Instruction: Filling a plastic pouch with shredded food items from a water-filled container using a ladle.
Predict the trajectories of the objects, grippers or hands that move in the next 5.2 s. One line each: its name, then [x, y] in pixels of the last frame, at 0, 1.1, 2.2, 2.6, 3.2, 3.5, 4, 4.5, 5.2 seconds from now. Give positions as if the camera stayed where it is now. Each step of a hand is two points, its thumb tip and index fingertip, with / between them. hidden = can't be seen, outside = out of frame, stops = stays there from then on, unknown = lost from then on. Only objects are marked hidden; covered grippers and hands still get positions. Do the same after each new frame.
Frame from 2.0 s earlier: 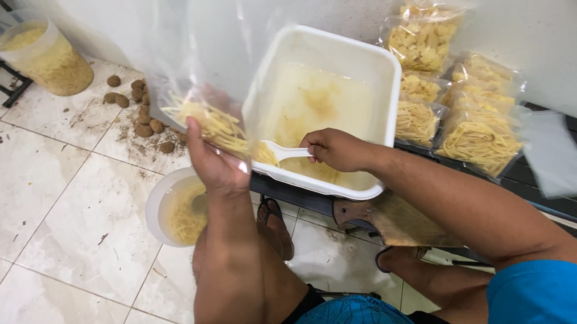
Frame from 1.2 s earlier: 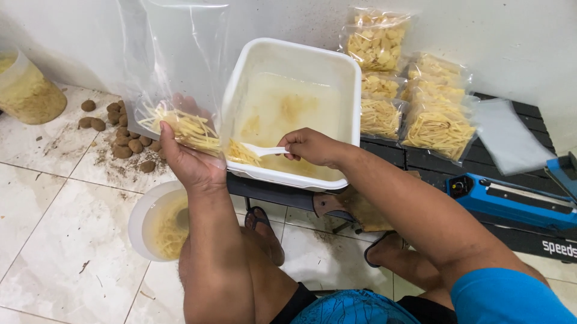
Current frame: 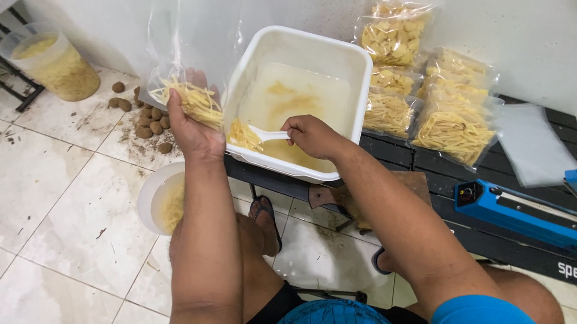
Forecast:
clear plastic pouch with potato strips: [191, 63] [209, 62] [202, 68] [216, 64] [266, 74] [293, 88] [311, 108] [216, 67] [192, 69]
white plastic spoon: [269, 135] [274, 136] [265, 131] [316, 71] [285, 38] [314, 94] [302, 106] [349, 27] [359, 78]
left hand: [167, 90]/[182, 76] [189, 90]/[204, 80] [174, 93]/[186, 83] [183, 92]/[195, 80] [224, 99]/[242, 80] [240, 105]/[264, 84] [262, 114]/[287, 101] [184, 102]/[204, 83] [169, 104]/[184, 84]
right hand: [293, 132]/[286, 140] [298, 132]/[293, 138] [293, 131]/[286, 137] [351, 79]/[343, 74] [330, 18]/[320, 23] [377, 47]/[355, 53] [352, 68]/[364, 81] [389, 28]/[381, 21] [381, 71]/[376, 66]

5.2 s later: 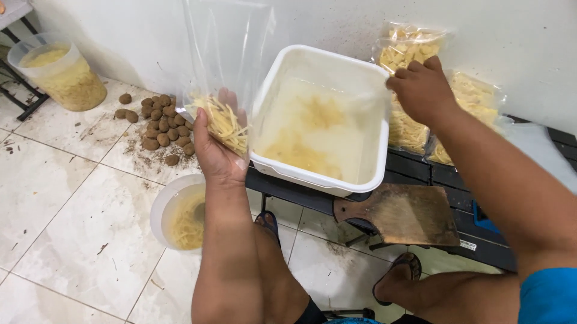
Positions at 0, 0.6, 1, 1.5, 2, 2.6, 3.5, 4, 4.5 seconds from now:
clear plastic pouch with potato strips: [224, 81] [228, 86] [202, 99] [97, 130] [105, 122] [161, 96] [134, 111] [132, 120] [137, 118]
white plastic spoon: [374, 95] [382, 94] [325, 107] [217, 203] [220, 177] [418, 111] stops
metal strainer ladle: [200, 209] [200, 209] [200, 209] [200, 209] [200, 209] [200, 209] [200, 209] [206, 181] [200, 194]
left hand: [200, 113]/[213, 95] [200, 118]/[218, 101] [176, 121]/[191, 100] [81, 153]/[94, 128] [101, 150]/[105, 129] [149, 136]/[159, 114] [117, 140]/[129, 124] [106, 136]/[124, 120] [112, 135]/[123, 114]
right hand: [395, 87]/[390, 83] [418, 95]/[410, 96] [361, 117]/[354, 112] [230, 201]/[226, 206] [256, 192]/[245, 178] [450, 113]/[444, 110] [229, 200]/[220, 202] [215, 180]/[217, 174] [230, 214]/[227, 205]

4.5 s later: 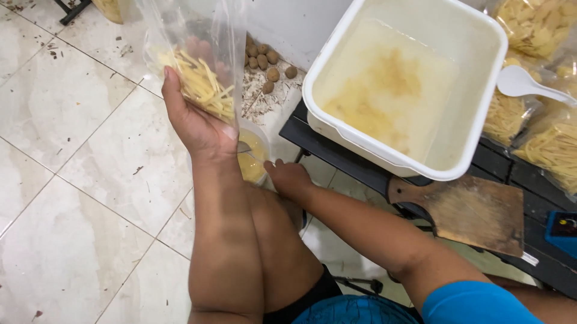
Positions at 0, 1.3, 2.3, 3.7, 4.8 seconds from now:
clear plastic pouch with potato strips: [198, 54] [142, 31] [299, 21] [312, 13] [304, 15]
metal strainer ladle: [248, 151] [319, 118] [412, 109] [462, 94] [377, 135]
left hand: [168, 72]/[182, 46] [138, 91]/[141, 53] [262, 61]/[272, 38] [271, 58]/[278, 39] [267, 58]/[278, 40]
right hand: [274, 176]/[272, 166] [373, 201]/[357, 168] [471, 133]/[454, 127] [520, 123]/[507, 119] [449, 145]/[437, 149]

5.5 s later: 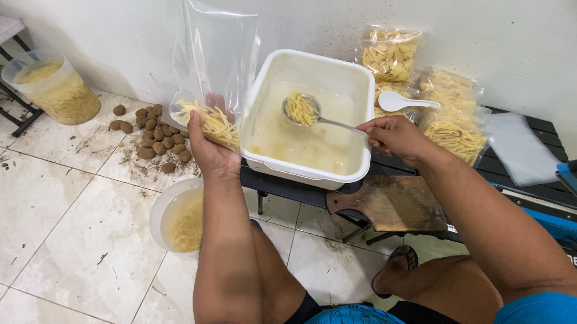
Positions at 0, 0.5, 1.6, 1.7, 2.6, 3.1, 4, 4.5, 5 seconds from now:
clear plastic pouch with potato strips: [216, 81] [215, 81] [242, 80] [242, 80] [254, 87] [258, 86] [292, 101] [314, 112] [331, 118]
metal strainer ladle: [323, 120] [323, 118] [336, 130] [338, 129] [339, 133] [340, 131] [336, 73] [359, 59] [407, 81]
left hand: [192, 113]/[199, 100] [193, 113]/[202, 101] [209, 110]/[223, 97] [211, 110]/[224, 98] [224, 111]/[230, 100] [225, 110]/[229, 100] [257, 115]/[266, 104] [277, 122]/[297, 111] [289, 127]/[310, 115]
right hand: [369, 130]/[360, 129] [369, 131]/[359, 130] [388, 146]/[381, 145] [388, 145]/[381, 145] [389, 147]/[383, 145] [394, 144]/[388, 143] [440, 85]/[428, 66] [516, 65]/[492, 63] outside/[553, 70]

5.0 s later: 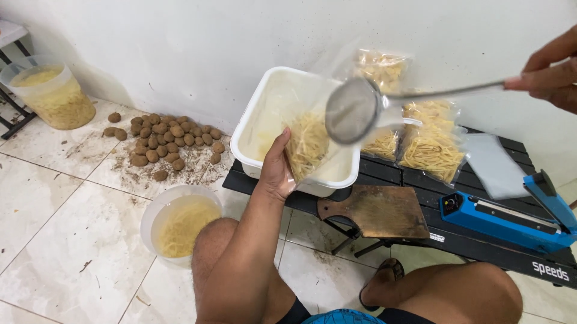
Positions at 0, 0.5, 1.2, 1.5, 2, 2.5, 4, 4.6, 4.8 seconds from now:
clear plastic pouch with potato strips: [326, 126] [336, 127] [336, 130] [336, 129] [248, 95] [218, 97] [226, 101] [228, 101] [229, 98]
metal strainer ladle: [392, 100] [374, 93] [381, 109] [381, 108] [404, 58] [307, 129] [291, 140] [308, 121] [335, 103]
left hand: [288, 131]/[307, 123] [296, 133]/[316, 124] [294, 134]/[313, 125] [296, 136]/[314, 127] [222, 117]/[237, 101] [195, 121]/[205, 108] [200, 124]/[206, 111] [202, 123]/[210, 110] [204, 122]/[211, 109]
right hand: [527, 89]/[509, 95] [502, 93]/[482, 94] [499, 106]/[482, 106] [498, 109]/[487, 110] [471, 93]/[463, 84] [359, 139]/[349, 135] [343, 147]/[336, 146] [353, 127]/[346, 127] [367, 113]/[364, 112]

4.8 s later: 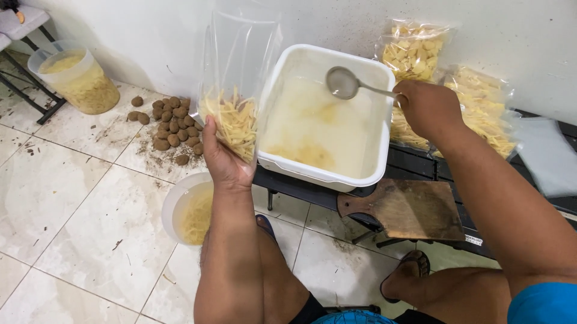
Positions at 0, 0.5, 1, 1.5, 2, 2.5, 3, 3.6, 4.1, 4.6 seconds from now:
clear plastic pouch with potato strips: [238, 88] [269, 98] [275, 99] [231, 93] [238, 93] [239, 92] [235, 92] stops
metal strainer ladle: [362, 86] [324, 122] [305, 154] [337, 117] [346, 136] [305, 156] [322, 126] [353, 138] [303, 155] [310, 131]
left hand: [210, 118]/[219, 101] [239, 120]/[256, 107] [246, 120]/[264, 112] [205, 116]/[215, 101] [210, 117]/[218, 102] [210, 116]/[220, 101] [208, 118]/[215, 102] [208, 120]/[223, 102] [212, 117]/[219, 102] [208, 118]/[217, 102]
right hand: [402, 98]/[398, 96] [374, 128]/[368, 126] [353, 151]/[345, 154] [397, 123]/[387, 123] [393, 142]/[386, 141] [358, 152]/[350, 159] [385, 132]/[376, 133] [407, 138]/[401, 138] [355, 151]/[346, 158] [377, 137]/[366, 137]

